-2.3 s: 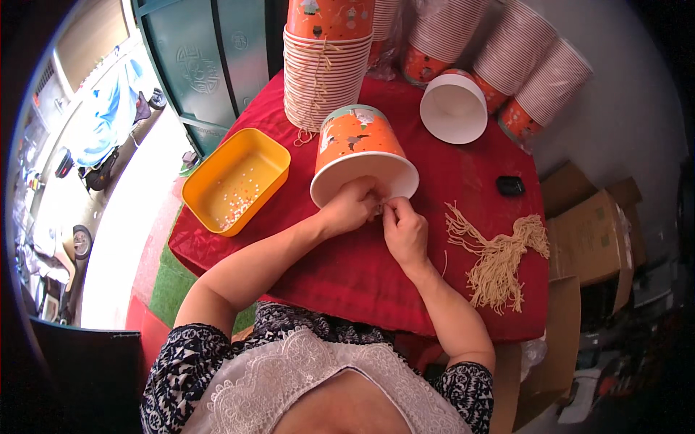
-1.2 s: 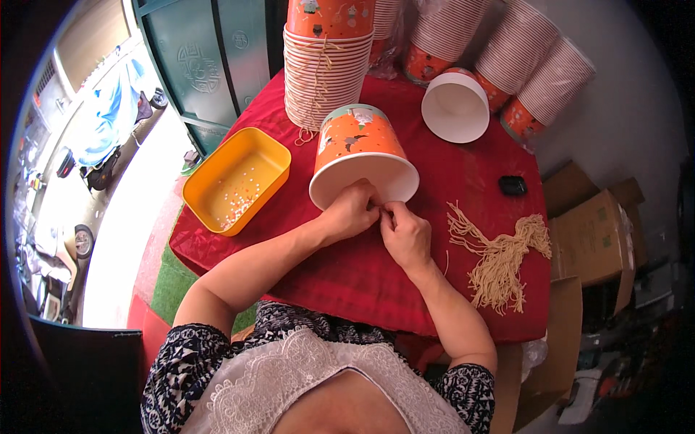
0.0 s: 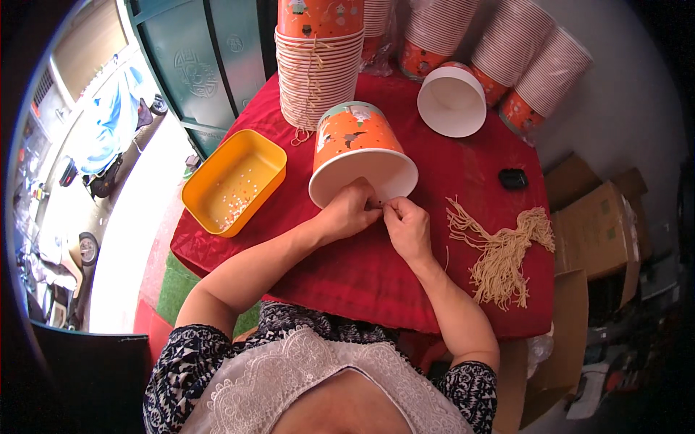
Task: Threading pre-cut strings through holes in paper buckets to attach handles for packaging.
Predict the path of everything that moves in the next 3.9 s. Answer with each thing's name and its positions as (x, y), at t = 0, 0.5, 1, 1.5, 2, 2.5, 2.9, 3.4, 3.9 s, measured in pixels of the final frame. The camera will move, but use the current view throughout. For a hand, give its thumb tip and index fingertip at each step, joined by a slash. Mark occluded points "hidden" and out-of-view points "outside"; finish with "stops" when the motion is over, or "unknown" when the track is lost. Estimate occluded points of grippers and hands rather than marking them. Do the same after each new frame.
orange printed paper bucket: (361, 151) (358, 149) (356, 151) (357, 151) (360, 149) (379, 167) (395, 203) (366, 190) (362, 156)
beige string: (382, 206) (384, 212) (383, 215) (382, 219) (407, 261) (406, 251) (415, 257) (414, 239) (415, 193)
left hand: (374, 213)/(370, 210) (371, 206)/(370, 205) (370, 198)/(369, 198) (370, 198)/(368, 196) (372, 197)/(367, 197) (395, 263)/(397, 253) (360, 259)/(417, 179) (349, 228)/(359, 136) (371, 209)/(319, 125)
right hand: (385, 206)/(385, 207) (393, 216)/(395, 216) (391, 220)/(393, 221) (391, 225)/(393, 227) (391, 207)/(397, 215) (428, 185)/(423, 182) (431, 184)/(431, 178) (428, 186)/(425, 173) (408, 203)/(409, 190)

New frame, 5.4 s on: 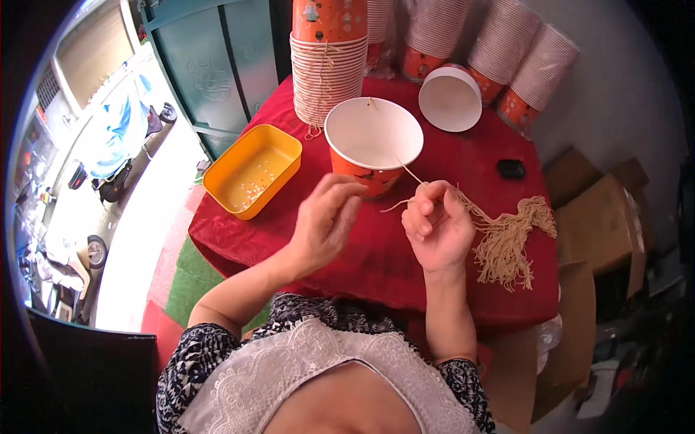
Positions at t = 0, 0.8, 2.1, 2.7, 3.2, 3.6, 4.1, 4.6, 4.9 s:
orange printed paper bucket: (371, 149) (371, 149) (371, 149) (370, 166) stops
beige string: (417, 180) (402, 179) (416, 182) (408, 187) stops
left hand: (356, 203)/(364, 185) (376, 240)/(374, 232) (353, 175)/(351, 159) (361, 205)/(362, 196) (351, 187)/(352, 182) (352, 188)/(349, 183) (367, 181)/(373, 177) (381, 198)/(383, 199) (383, 192)/(375, 192)
right hand: (455, 189)/(432, 194) (390, 222)/(387, 204) (440, 191)/(439, 190) (402, 220)/(409, 222) (396, 221)/(402, 224) (394, 220)/(400, 222) (393, 216)/(398, 219) (390, 210)/(396, 212) (389, 212)/(398, 209)

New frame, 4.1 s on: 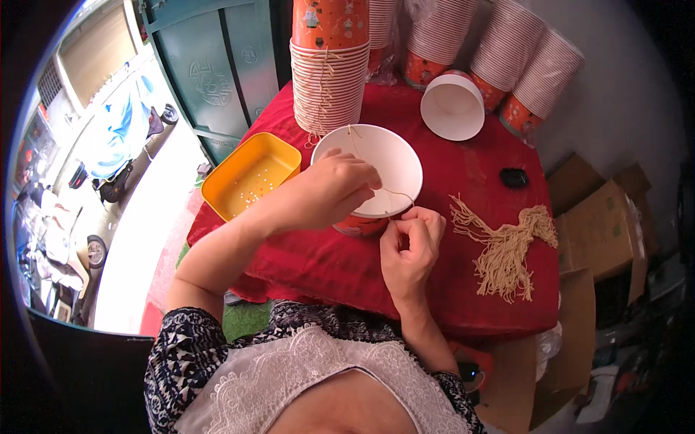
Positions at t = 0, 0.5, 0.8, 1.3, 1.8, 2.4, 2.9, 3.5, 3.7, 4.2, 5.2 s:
orange printed paper bucket: (370, 177) (368, 177) (367, 177) (368, 177) (380, 124) (374, 159) (374, 158) (364, 160) stops
beige string: (405, 195) (406, 196) (406, 195) (394, 200) (388, 125) (383, 172) (383, 171) (358, 175) (360, 177) (372, 216) (372, 198)
left hand: (368, 193)/(373, 189) (381, 210)/(384, 210) (384, 203)/(376, 202) (389, 200)/(374, 200) (379, 184)/(370, 180) (371, 214)/(370, 211) (382, 205)/(380, 203) (382, 217)/(383, 213) (382, 213)/(385, 208) (380, 210)/(380, 210) (383, 203)/(380, 207)
right hand: (393, 227)/(399, 231) (391, 222)/(397, 223) (390, 223)/(398, 220) (405, 216)/(409, 203) (394, 184)/(401, 193) (392, 218)/(391, 216) (395, 210)/(393, 204) (408, 196)/(401, 187) (375, 219)/(366, 214) (400, 203)/(398, 197) (389, 208)/(391, 209)

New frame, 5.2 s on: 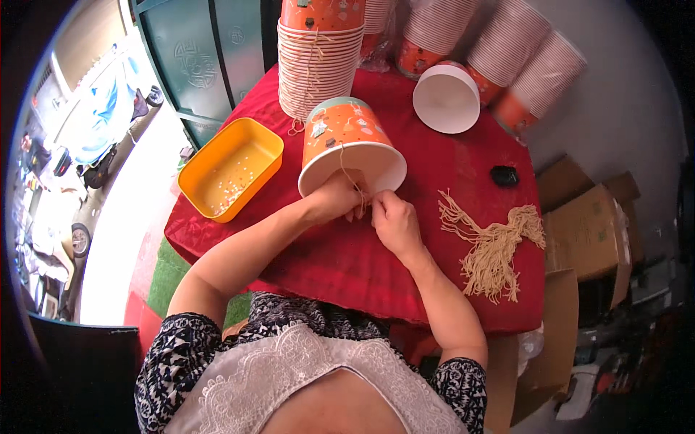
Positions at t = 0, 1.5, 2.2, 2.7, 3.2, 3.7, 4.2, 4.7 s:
orange printed paper bucket: (350, 148) (348, 146) (348, 146) (342, 147) (338, 144) stops
beige string: (357, 190) (347, 179) (346, 179) (333, 171) (322, 162) stops
right hand: (375, 201)/(378, 202) (381, 193)/(374, 181) (375, 196)/(375, 191) (375, 205)/(375, 199) (375, 207)/(373, 198) (373, 208)/(371, 199) (377, 190)/(378, 191) (370, 204)/(373, 199)

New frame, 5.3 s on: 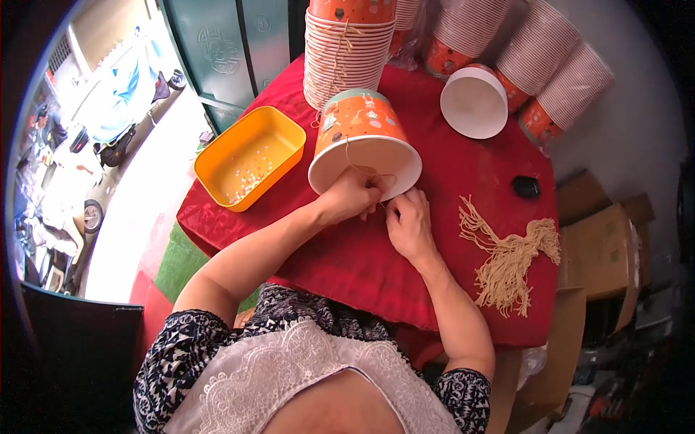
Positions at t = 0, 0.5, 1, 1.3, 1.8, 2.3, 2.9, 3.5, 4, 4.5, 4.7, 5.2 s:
beige string: (375, 176) (381, 177) (385, 183) (388, 184) (365, 160) (357, 159) (378, 165) (355, 158) (369, 179) (363, 173) stops
right hand: (391, 208)/(393, 206) (392, 209)/(393, 206) (388, 202)/(391, 202) (405, 196)/(407, 189) (390, 201)/(393, 179) (389, 213)/(392, 206) (384, 193)/(387, 177) (425, 196)/(430, 189) (388, 212)/(388, 207) stops

